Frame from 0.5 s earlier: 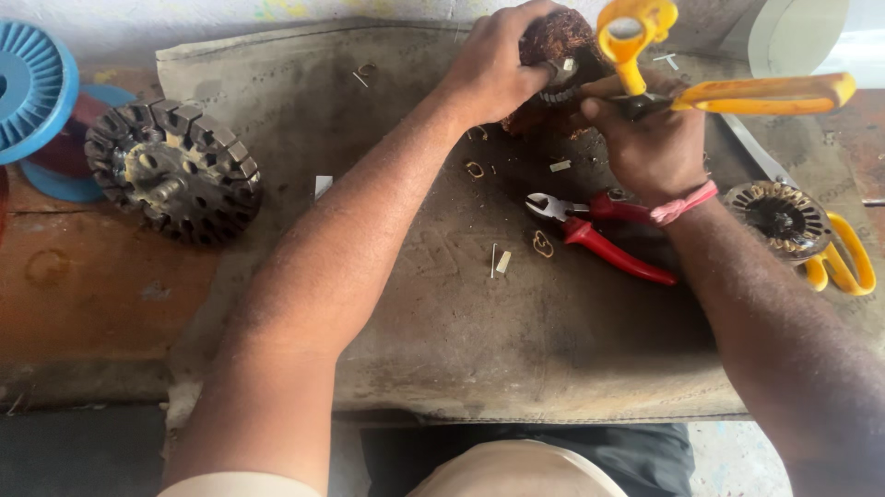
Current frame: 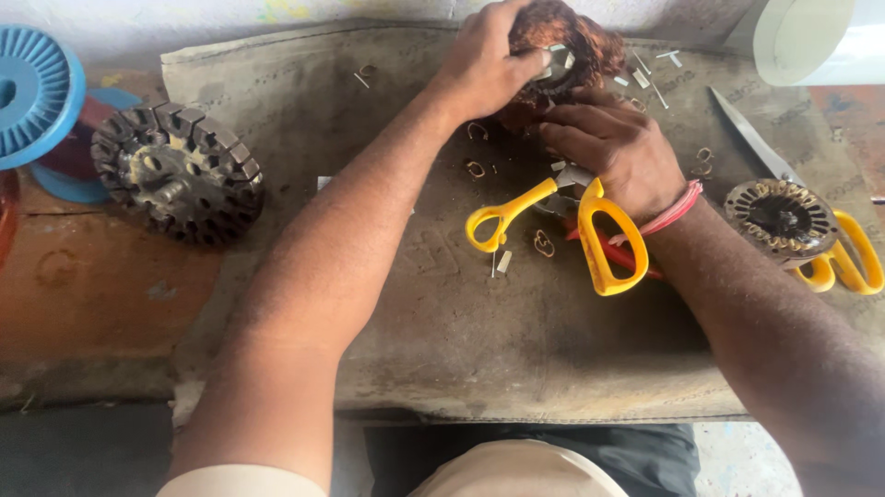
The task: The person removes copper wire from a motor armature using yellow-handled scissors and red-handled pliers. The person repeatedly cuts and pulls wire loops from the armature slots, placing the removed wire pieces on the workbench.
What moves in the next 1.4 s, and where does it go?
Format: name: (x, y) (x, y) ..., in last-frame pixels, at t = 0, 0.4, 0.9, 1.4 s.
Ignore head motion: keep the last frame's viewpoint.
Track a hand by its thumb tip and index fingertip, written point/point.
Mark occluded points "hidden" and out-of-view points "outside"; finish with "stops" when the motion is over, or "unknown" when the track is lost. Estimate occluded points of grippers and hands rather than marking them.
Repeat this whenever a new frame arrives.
left hand: (545, 56)/outside (536, 45)/outside (535, 38)/outside (531, 41)/(519, 25)
right hand: (565, 176)/(549, 126) (561, 170)/(548, 123) (564, 152)/(544, 118) (565, 141)/(544, 114)

